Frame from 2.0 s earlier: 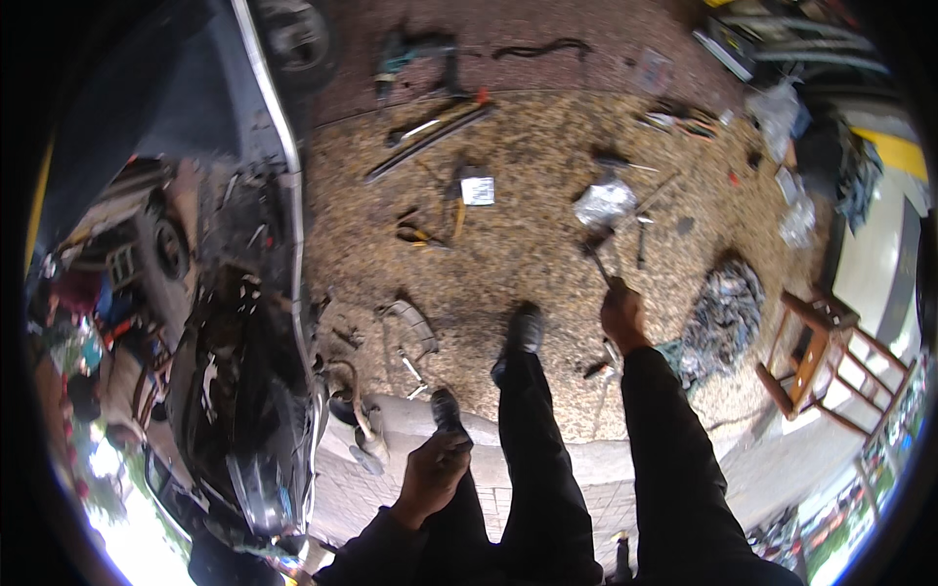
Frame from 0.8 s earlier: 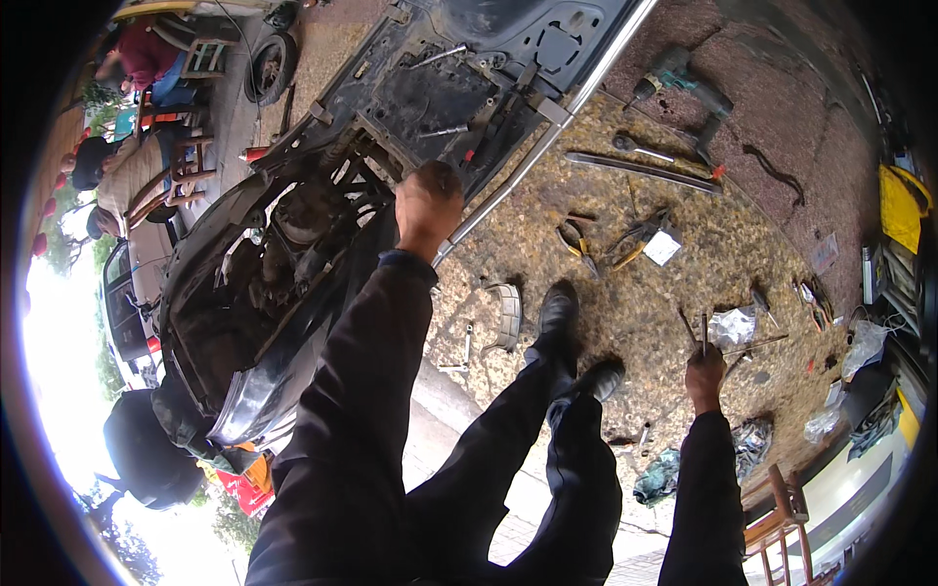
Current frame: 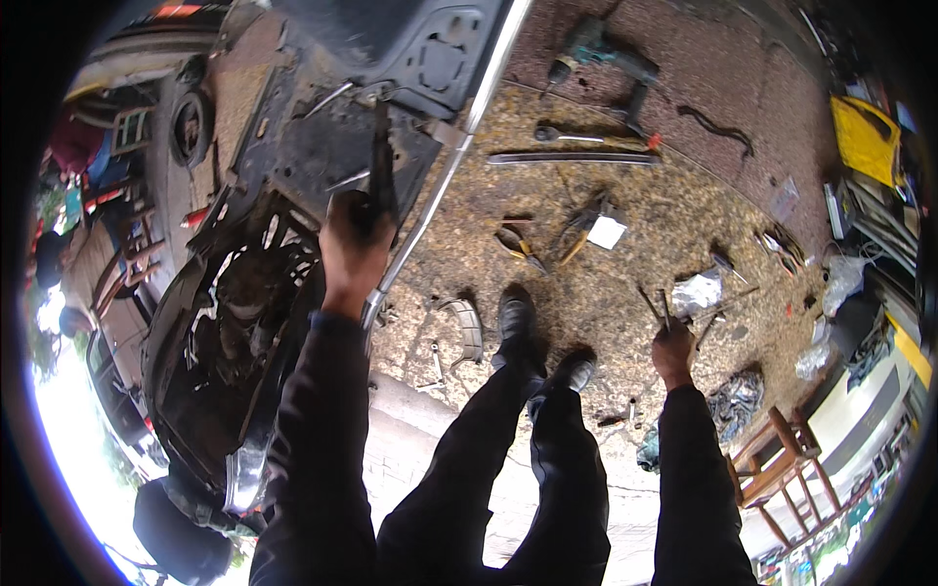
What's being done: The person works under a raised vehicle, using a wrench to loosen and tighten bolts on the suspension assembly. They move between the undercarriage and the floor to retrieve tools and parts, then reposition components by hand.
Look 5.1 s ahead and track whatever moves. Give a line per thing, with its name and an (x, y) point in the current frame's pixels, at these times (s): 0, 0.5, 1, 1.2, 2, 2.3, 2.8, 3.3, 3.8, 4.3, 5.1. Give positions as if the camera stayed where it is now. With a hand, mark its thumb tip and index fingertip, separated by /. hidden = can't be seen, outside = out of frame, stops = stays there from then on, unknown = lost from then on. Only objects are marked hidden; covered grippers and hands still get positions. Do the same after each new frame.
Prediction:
T-handle socket wrench: (661, 314) (670, 315) (664, 309) (664, 308) (674, 343) (654, 403) (639, 467) (609, 487) (584, 493) (609, 500) (686, 478)
black and red utility knife: (381, 164) (571, 319) (568, 363) (561, 369) (521, 359) (530, 360) (548, 317) (698, 148) (785, 153) stops
left hand: (384, 216)/(372, 205) (575, 350)/(572, 345) (577, 382)/(579, 364) (572, 378)/(571, 369) (541, 378)/(542, 374) (549, 389)/(550, 383) (588, 358)/(584, 353) (787, 273)/(777, 261) (593, 374)/(588, 376) (589, 412)/(579, 403) (579, 517)/(577, 508)
right hand: (666, 327)/(664, 326) (666, 328)/(665, 329) (663, 326)/(660, 325) (665, 326)/(663, 325) (668, 345)/(666, 352) (647, 415)/(643, 416) (629, 476)/(628, 475) (606, 493)/(599, 490) (578, 500)/(575, 495) (605, 510)/(602, 502) (680, 489)/(677, 485)

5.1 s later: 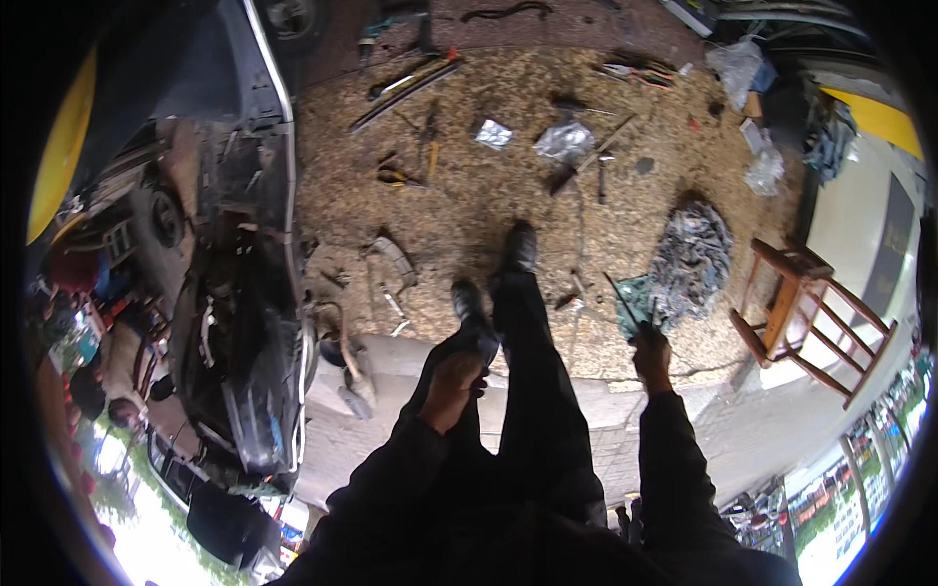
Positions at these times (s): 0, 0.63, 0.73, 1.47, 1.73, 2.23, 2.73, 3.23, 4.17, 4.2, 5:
T-handle socket wrench: (639, 322) (628, 346) (619, 343) (582, 295) (477, 231) (233, 244) (253, 203) (231, 201) (218, 195) (217, 199) (205, 220)
left hand: (480, 363)/(482, 358) (466, 421)/(474, 417) (463, 423)/(469, 418) (368, 403)/(373, 391) (268, 421)/(267, 414) (232, 423)/(233, 423) (237, 428)/(233, 424) (247, 433)/(236, 429) (247, 439)/(250, 437) (248, 440)/(252, 439) (272, 468)/(277, 468)
right hand: (636, 335)/(633, 333) (630, 358)/(628, 353) (623, 356)/(620, 349) (581, 304)/(580, 297) (477, 251)/(489, 246) (242, 257)/(251, 243) (259, 215)/(261, 206) (225, 204)/(231, 199) (201, 189)/(208, 179) (197, 189)/(204, 180) (197, 210)/(201, 207)

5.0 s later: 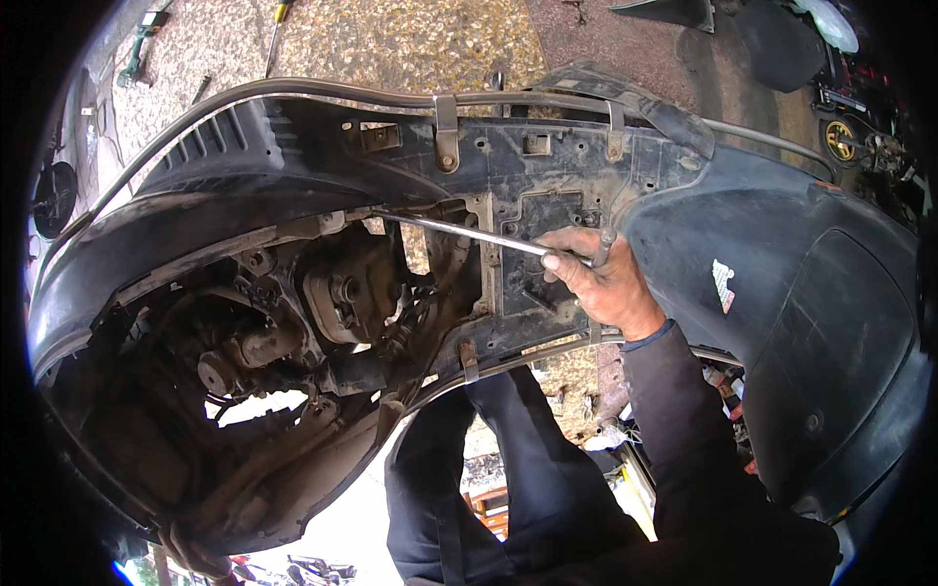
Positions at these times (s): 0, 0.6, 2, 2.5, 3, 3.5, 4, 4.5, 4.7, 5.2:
T-handle socket wrench: (498, 240) (485, 230) (497, 241) (480, 260) (474, 260) (476, 268) (555, 262) (545, 270) (538, 273) (506, 275)
bent gray rubber hose: hidden hidden hidden (289, 244) (289, 244) (281, 250) (267, 266) (236, 267) (203, 303) (173, 303)
left hand: (189, 543)/(166, 519) (188, 545)/(169, 524) (211, 278)/(205, 268) (220, 283)/(221, 264) (252, 285)/(250, 272) (259, 294)/(255, 271) (260, 286)/(258, 257) (227, 271)/(221, 243) (199, 324)/(199, 288) (186, 333)/(177, 295)
right hand: (545, 260)/(539, 249) (539, 249)/(532, 238) (566, 266)/(555, 255) (559, 286)/(547, 275) (553, 287)/(538, 276) (559, 296)/(534, 291) (610, 320)/(604, 333) (611, 322)/(607, 340) (607, 324)/(601, 339) (598, 302)/(580, 305)

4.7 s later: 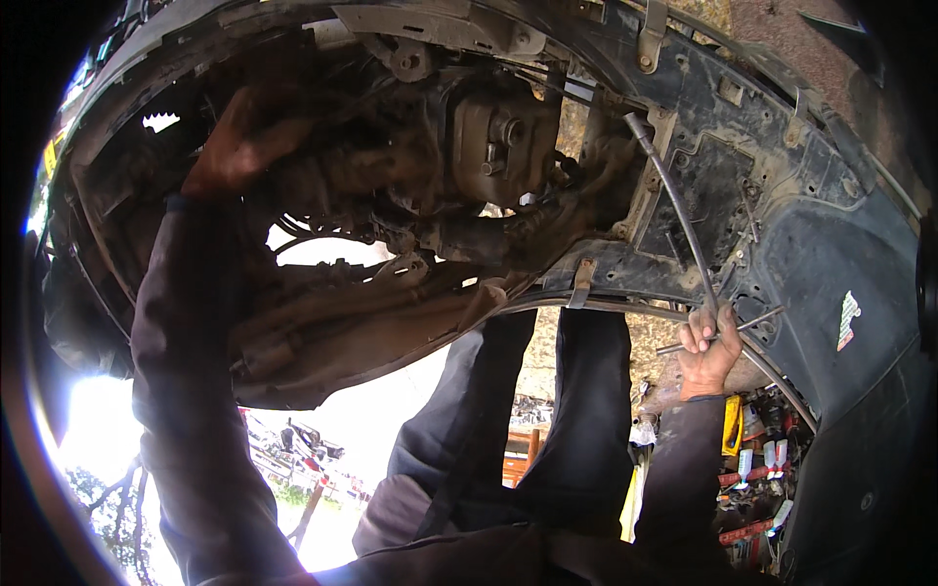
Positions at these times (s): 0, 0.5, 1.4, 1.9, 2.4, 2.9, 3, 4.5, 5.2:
T-handle socket wrench: (686, 223) (666, 204) (653, 192) (662, 156) (638, 127) (620, 105) (619, 104) (623, 111) (641, 113)
bent gray rubber hose: (315, 110) (277, 108) (160, 111) (344, 121) (411, 150) (409, 148) stops
left hand: (301, 127)/(316, 95) (279, 142)/(284, 103) (216, 100)/(224, 80) (325, 131)/(314, 101) (356, 135)/(364, 110) (368, 124)/(369, 105) (367, 122)/(364, 106) (361, 107)/(365, 82) (624, 98)/(620, 94)
right hand: (731, 306)/(719, 319) (746, 273)/(725, 269) (743, 260)/(718, 251) (726, 192)/(705, 190) (688, 151)/(678, 149) (661, 123)/(654, 120) (662, 121)/(654, 117) (650, 117)/(648, 122) (694, 143)/(702, 98)

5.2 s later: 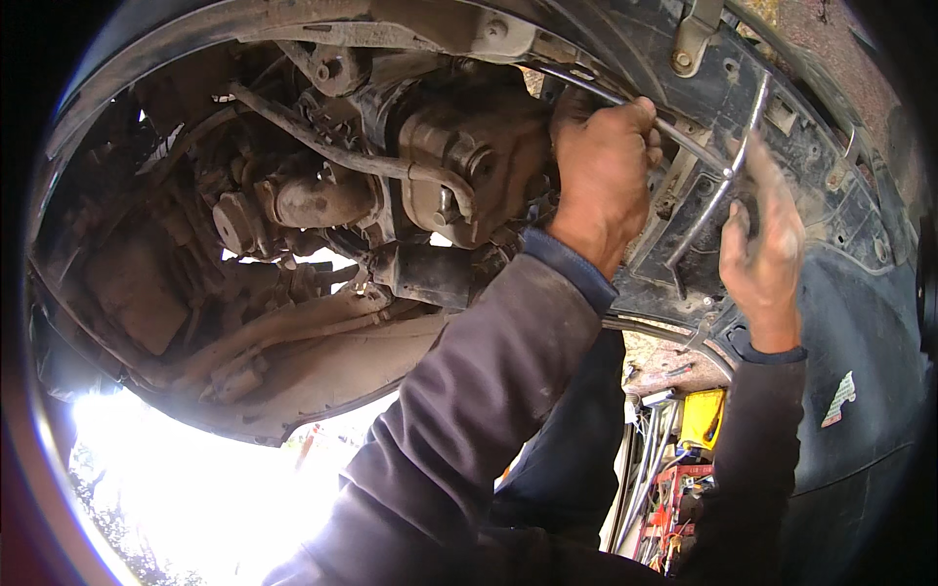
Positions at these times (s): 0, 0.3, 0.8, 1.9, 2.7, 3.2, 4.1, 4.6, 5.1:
T-handle socket wrench: (667, 129) (667, 123) (669, 129) (653, 120) (648, 112) (672, 129) (677, 131) (667, 125) (669, 126)
left hand: (647, 103)/(643, 97) (641, 94)/(633, 87) (638, 93)/(624, 72) (576, 74)/(595, 45) (611, 91)/(623, 67) (614, 97)/(623, 76) (603, 94)/(615, 71) (600, 86)/(610, 68) (590, 82)/(606, 63)
right hand: (728, 182)/(753, 128) (736, 186)/(741, 158) (740, 173)/(742, 152) (672, 145)/(672, 136) (689, 126)/(685, 139) (740, 190)/(746, 149) (745, 192)/(752, 164) (750, 194)/(749, 148) (742, 165)/(735, 174)

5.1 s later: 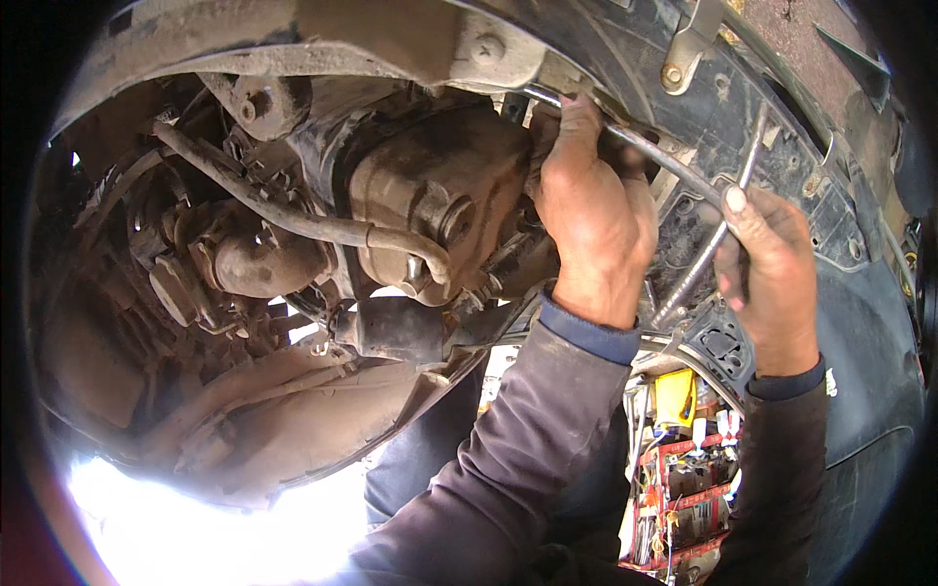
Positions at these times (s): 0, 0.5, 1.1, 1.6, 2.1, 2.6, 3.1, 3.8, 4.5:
T-handle socket wrench: (655, 154) (654, 153) (625, 280) (587, 432) (556, 480) (488, 465) (490, 468) (471, 454) (540, 497)
long metal bolt: hidden hidden hidden hidden hidden hidden (452, 521) (553, 535) (627, 534)
left hand: (564, 104)/(584, 81) (556, 100)/(587, 72) (632, 257)/(635, 260) (548, 433)/(547, 433) (399, 472)/(400, 462) (436, 500)/(434, 494) (471, 507)/(470, 503) (490, 486)/(490, 481) (622, 534)/(622, 531)
right hand: (735, 197)/(721, 201) (736, 186)/(713, 228) (683, 382)/(661, 386) (615, 484)/(606, 481) (541, 486)/(538, 480) (480, 471)/(477, 469) (482, 475)/(477, 472) (465, 460)/(462, 455) (533, 502)/(526, 501)

